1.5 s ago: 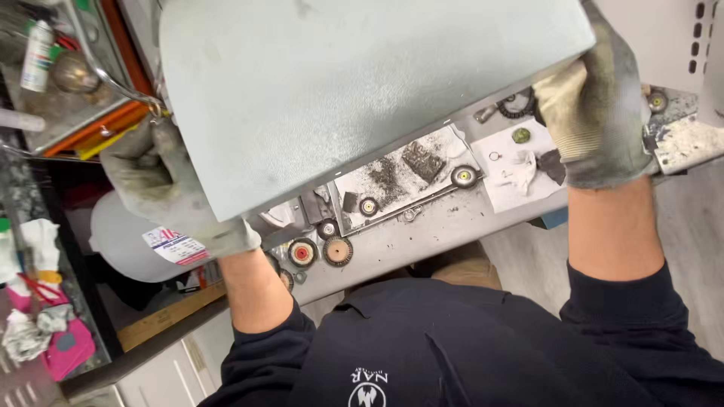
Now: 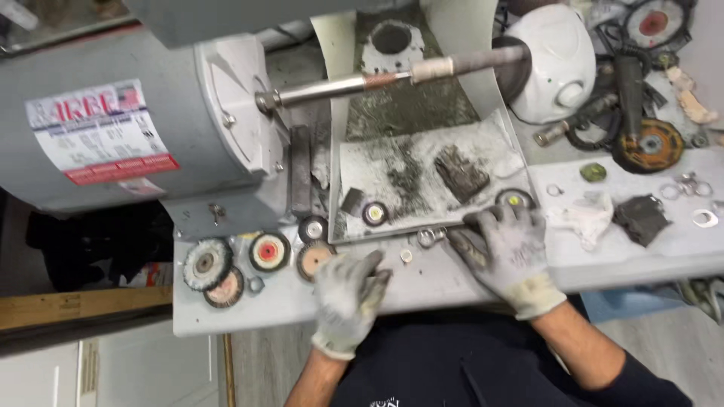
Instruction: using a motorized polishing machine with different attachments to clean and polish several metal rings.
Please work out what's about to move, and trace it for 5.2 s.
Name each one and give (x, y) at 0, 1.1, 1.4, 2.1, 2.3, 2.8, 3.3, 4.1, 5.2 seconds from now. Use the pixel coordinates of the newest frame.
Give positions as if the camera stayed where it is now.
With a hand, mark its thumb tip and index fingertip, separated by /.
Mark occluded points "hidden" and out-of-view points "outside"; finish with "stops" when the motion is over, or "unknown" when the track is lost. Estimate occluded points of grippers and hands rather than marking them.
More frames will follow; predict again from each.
dark polishing compound block: (460, 174) (491, 118) (516, 90) (537, 79) (522, 90) (461, 159) stops
metal ring with setting: (406, 257) (406, 257) (406, 257) (406, 257) (406, 257) (406, 257) (448, 216) (538, 131) (535, 87)
left hand: (388, 273)/(386, 261) (302, 192)/(296, 191) (544, 150)/(512, 72) (569, 161)/(539, 67) (538, 163)/(522, 80) (395, 253)/(390, 243) (391, 240)/(387, 230) (563, 124)/(548, 110) (549, 70)/(545, 76)
right hand: (453, 238)/(473, 222) (490, 129)/(490, 104) (511, 84)/(522, 68) (521, 77)/(530, 68) (509, 93)/(522, 71) (451, 233)/(447, 196) (417, 265)/(420, 254) (555, 124)/(564, 92) (542, 82)/(568, 66)

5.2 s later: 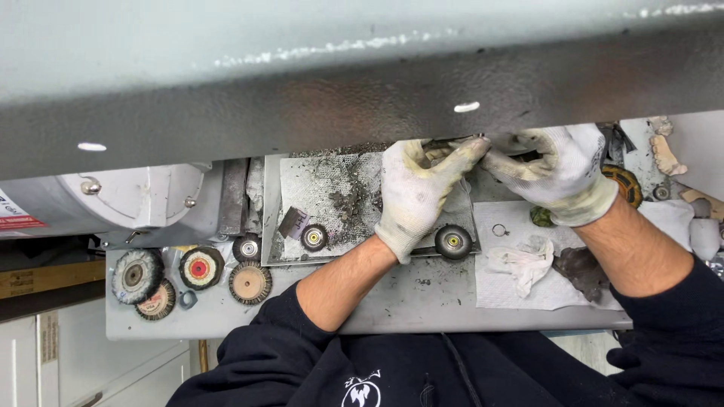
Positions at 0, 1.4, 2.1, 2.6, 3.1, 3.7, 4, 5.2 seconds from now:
metal ring with setting: (483, 138) hidden (476, 125) (468, 118) (466, 120) (466, 121) (464, 119) (504, 131)
left hand: (483, 145)/(482, 146) (470, 134)/(468, 132) (481, 145)/(473, 131) (475, 132)/(473, 127) (473, 133)/(471, 127) (471, 132)/(469, 129) (470, 131)/(469, 128) (508, 148)/(501, 135)
right hand: (486, 142)/(514, 130) (485, 119)/(485, 122) (477, 137)/(482, 108) (471, 125)/(481, 99) (461, 117)/(480, 104) (575, 90)/(480, 112) (485, 119)/(487, 113) (504, 144)/(500, 118)

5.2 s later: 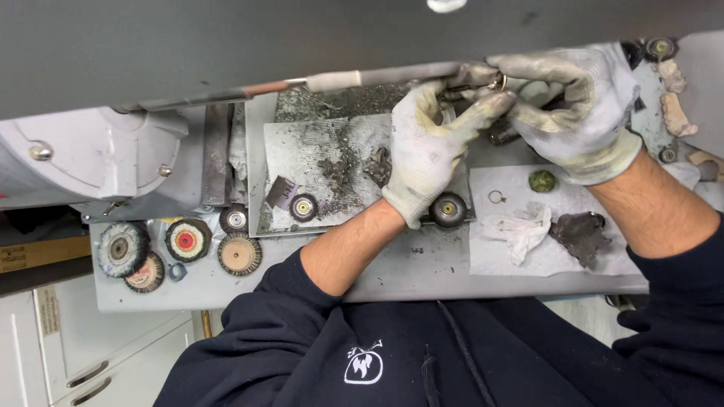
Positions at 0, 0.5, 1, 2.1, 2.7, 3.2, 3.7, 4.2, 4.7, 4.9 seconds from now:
metal ring with setting: (499, 81) (513, 145) (518, 190) (484, 142) (476, 77) (460, 67) (456, 72) stops
left hand: (503, 100)/(495, 86) (513, 156)/(498, 155) (504, 216)/(494, 182) (479, 158)/(471, 137) (478, 102)/(468, 77) (462, 88)/(468, 74) (461, 84)/(461, 72) stops
right hand: (499, 98)/(496, 67) (526, 155)/(541, 137) (528, 187)/(540, 175) (478, 148)/(495, 123) (472, 90)/(481, 59) (449, 70)/(464, 48) (453, 70)/(476, 53) (453, 69)/(469, 51) stops

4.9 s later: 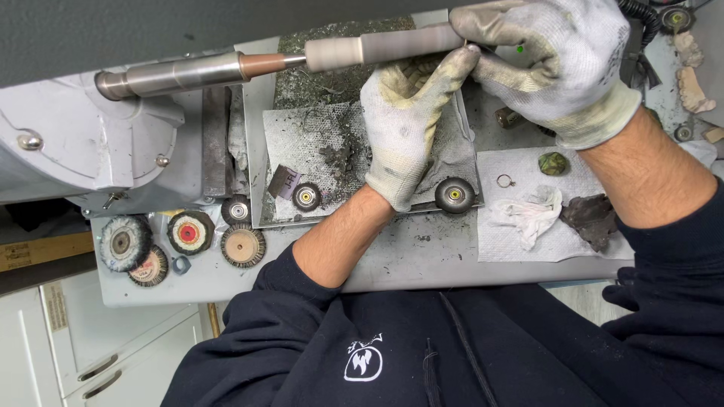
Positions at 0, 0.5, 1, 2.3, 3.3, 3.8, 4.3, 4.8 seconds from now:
metal ring with setting: (466, 43) (517, 59) (528, 190) (367, 208) (368, 208) (372, 220) (368, 219) (365, 220)
left hand: (473, 56)/(470, 41) (518, 87)/(508, 59) (516, 201)/(507, 183) (356, 233)/(342, 227) (355, 230)/(344, 224) (359, 241)/(343, 237) (350, 238)/(335, 238) (351, 246)/(342, 231)
right hand: (468, 42)/(479, 19) (506, 67)/(542, 31) (512, 200)/(518, 166) (379, 215)/(393, 182) (380, 201)/(384, 178) (375, 226)/(383, 187) (381, 205)/(382, 196) (385, 206)/(390, 199)

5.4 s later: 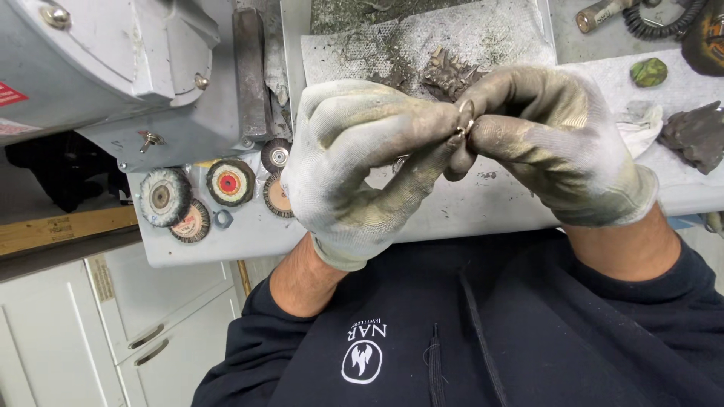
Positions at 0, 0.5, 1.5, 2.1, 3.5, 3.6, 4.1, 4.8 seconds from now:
metal ring with setting: (465, 119) (462, 125) (450, 131) (435, 112) hidden hidden hidden hidden
left hand: (454, 143)/(438, 116) (455, 151)/(434, 125) (430, 162)/(421, 138) (407, 107)/(413, 99) (153, 171)/(111, 182) (165, 150)/(138, 170) (145, 159)/(138, 177) (161, 181)/(173, 175)
right hand: (477, 132)/(462, 123) (468, 138)/(458, 131) (452, 145)/(456, 126) (441, 118)/(454, 87) (610, 162)/(621, 148) (601, 170)/(599, 158) (589, 164)/(600, 142) (594, 183)/(613, 162)

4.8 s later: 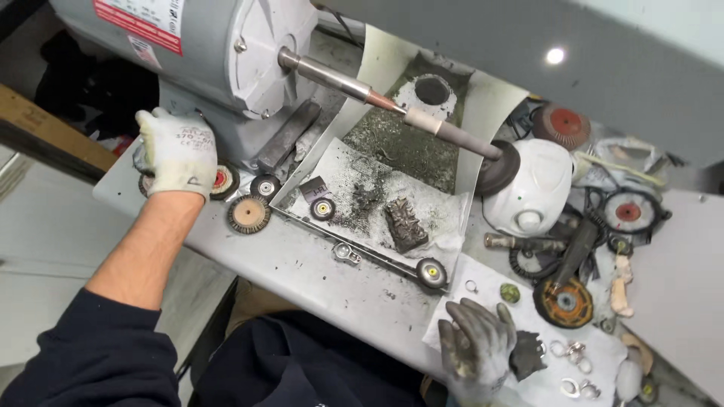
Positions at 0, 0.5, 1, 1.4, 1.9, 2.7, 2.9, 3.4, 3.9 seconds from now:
left hand: (188, 141)/(196, 144) (206, 89)/(196, 90) (200, 132)/(187, 136) (178, 108)/(168, 118) (177, 120)/(164, 131) (189, 135)/(177, 141) (194, 131)/(179, 134) (234, 154)/(214, 158) (348, 93)/(344, 79)
right hand: (444, 319)/(456, 306) (438, 317)/(454, 304) (495, 334)/(533, 336) (390, 334)/(402, 314) (388, 366)/(393, 341) (397, 360)/(402, 340) (401, 356)/(406, 334) (379, 352)/(397, 327) (380, 295)/(393, 284)

